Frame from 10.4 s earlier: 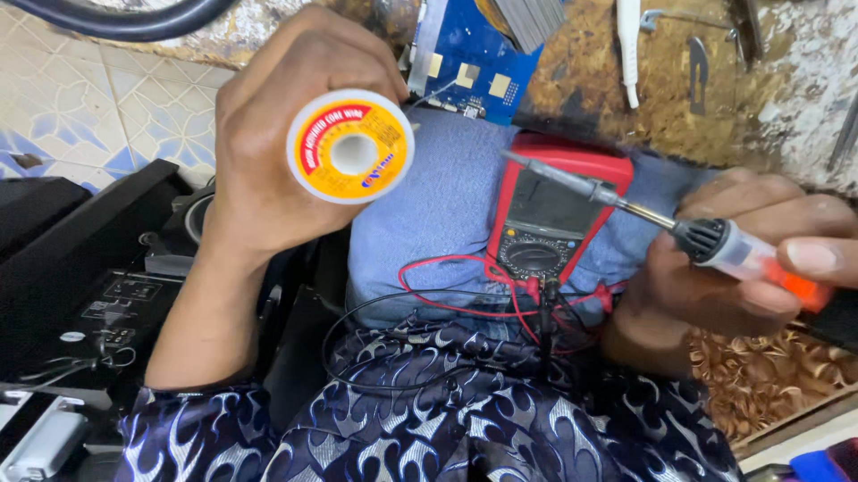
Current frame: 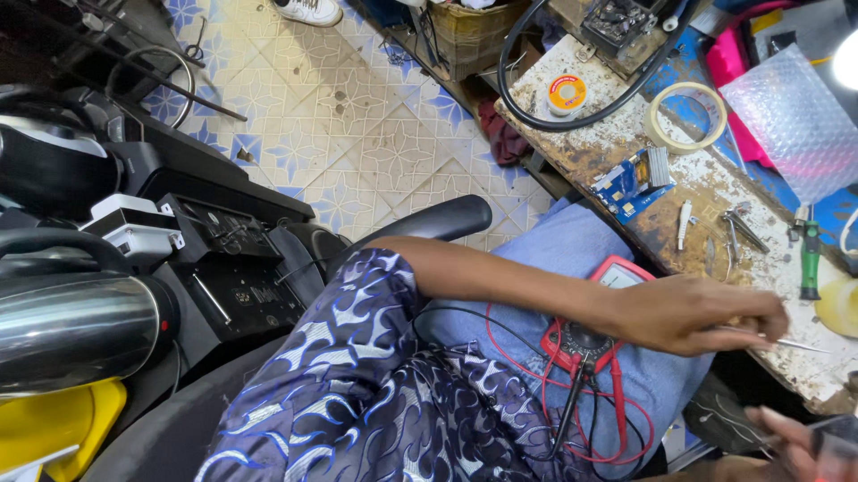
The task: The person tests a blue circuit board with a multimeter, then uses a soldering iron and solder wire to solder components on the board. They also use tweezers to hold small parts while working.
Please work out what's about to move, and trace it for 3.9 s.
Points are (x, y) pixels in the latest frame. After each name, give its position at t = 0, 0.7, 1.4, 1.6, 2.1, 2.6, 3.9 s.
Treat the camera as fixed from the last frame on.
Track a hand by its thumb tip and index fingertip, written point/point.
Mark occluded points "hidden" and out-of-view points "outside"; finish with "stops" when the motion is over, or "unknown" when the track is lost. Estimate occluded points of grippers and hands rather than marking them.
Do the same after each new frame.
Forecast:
soldering iron with orange handle: (838, 453) (716, 334) (697, 340) (718, 345) (734, 341) (735, 303) (725, 286)
metal tweezers: (771, 340) (610, 329) (608, 297) (599, 273) (572, 198) (580, 207) (581, 221)
left hand: (760, 348)/(769, 344) (635, 304)/(659, 343) (638, 332)/(644, 325) (627, 298)/(627, 290) (593, 204)/(590, 202) (602, 214)/(602, 206) (598, 224)/(611, 212)
right hand: (785, 433)/(762, 401) (674, 352)/(697, 346) (647, 341)/(674, 356) (657, 351)/(694, 355) (687, 352)/(724, 349) (695, 321)/(728, 314) (675, 302)/(681, 285)

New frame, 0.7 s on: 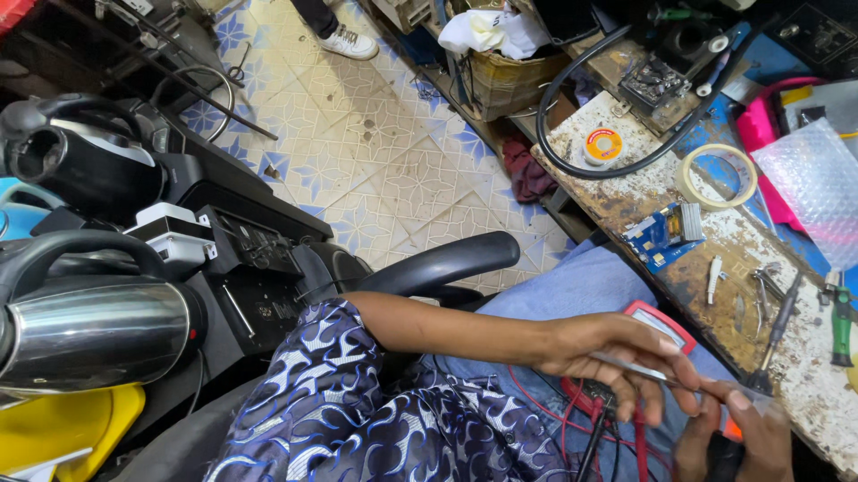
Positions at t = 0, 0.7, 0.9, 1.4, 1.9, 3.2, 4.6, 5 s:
soldering iron with orange handle: (757, 386) (736, 390) (756, 397) (770, 394) (774, 355) (761, 337) (725, 377) (724, 382)
metal tweezers: (643, 371) (644, 338) (635, 313) (608, 237) (614, 246) (615, 260) (622, 266) (621, 266)
left hand: (671, 348)/(694, 390) (675, 376)/(680, 370) (664, 341)/(663, 332) (629, 245)/(625, 242) (636, 255)/(636, 248) (631, 265)/(645, 255) (639, 271)/(645, 263) (639, 272)/(646, 262)
right hand: (712, 401)/(737, 396) (681, 387)/(712, 405) (691, 398)/(733, 406) (721, 402)/(761, 402) (732, 370)/(767, 366) (710, 349)/(716, 333) (753, 389)/(739, 388) (753, 394)/(736, 398)

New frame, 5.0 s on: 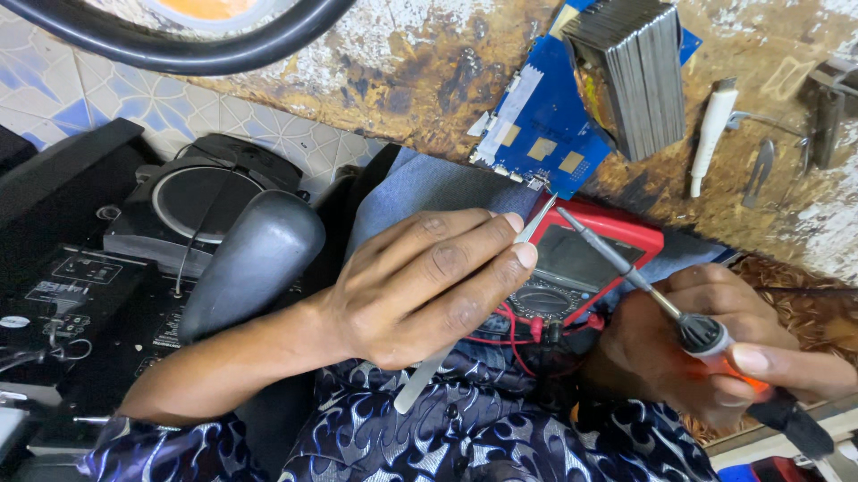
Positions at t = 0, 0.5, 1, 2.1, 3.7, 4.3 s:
soldering iron with orange handle: (698, 333) (696, 330) (703, 336) (715, 340) (724, 308) (728, 294)
metal tweezers: (476, 301) (477, 301) (480, 302) (482, 307) (418, 252) (437, 238)
left hand: (517, 281)/(525, 257) (519, 282)/(524, 256) (524, 284)/(527, 260) (520, 287)/(532, 266) (465, 255)/(471, 228) (473, 250)/(500, 206)
right hand: (745, 403)/(716, 346) (748, 391)/(697, 353) (754, 406)/(728, 349) (765, 412)/(748, 357) (771, 356)/(734, 325) (758, 352)/(726, 316)

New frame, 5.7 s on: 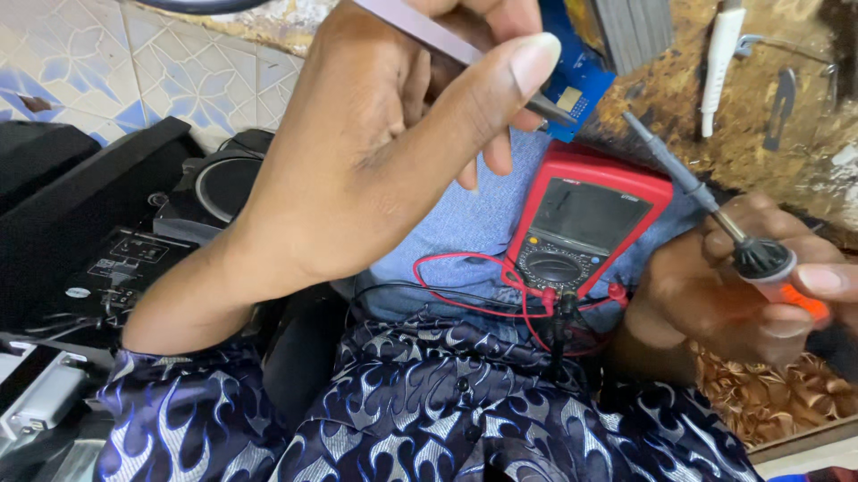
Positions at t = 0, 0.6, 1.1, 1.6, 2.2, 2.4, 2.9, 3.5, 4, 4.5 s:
soldering iron with orange handle: (760, 258) (752, 271) (747, 275) (699, 305) (696, 264) (691, 261) stops
metal tweezers: (463, 54) (465, 31) (449, 25) (427, 27) stops
left hand: (508, 65)/(507, 73) (542, 35)/(520, 61) (535, 41)/(514, 59) (509, 53)/(502, 69) (496, 42)/(498, 70) (491, 44)/(494, 72) (493, 41)/(497, 71) (500, 51)/(498, 75) stops
right hand: (801, 320)/(748, 281) (801, 328)/(756, 286) (799, 330)/(766, 286) (714, 362)/(707, 343) (733, 334)/(697, 310) (725, 334)/(691, 307) (731, 341)/(694, 309) (727, 333)/(688, 307) (725, 339)/(684, 303) (727, 340)/(684, 304)

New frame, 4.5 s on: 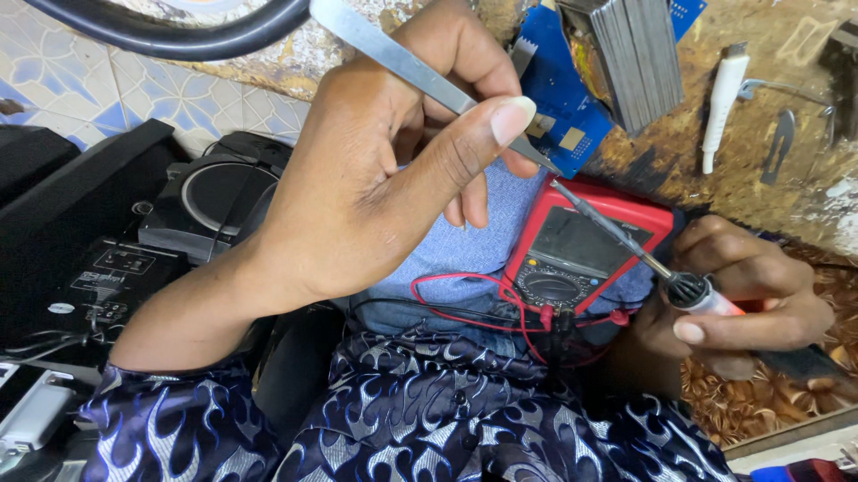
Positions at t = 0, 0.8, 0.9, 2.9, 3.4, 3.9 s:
soldering iron with orange handle: (686, 291) (683, 290) (682, 291) hidden (854, 247) (857, 316)
metal tweezers: (433, 84) (434, 86) (434, 87) (439, 73) (444, 47) (445, 55)
left hand: (520, 114)/(510, 125) (519, 118)/(509, 127) (519, 118)/(509, 130) (494, 97)/(487, 87) (501, 75)/(492, 66) (498, 83)/(491, 66)
right hand: (729, 374)/(685, 331) (722, 376)/(677, 331) (723, 376)/(678, 331) outside (754, 308)/(813, 235) (773, 378)/(819, 289)

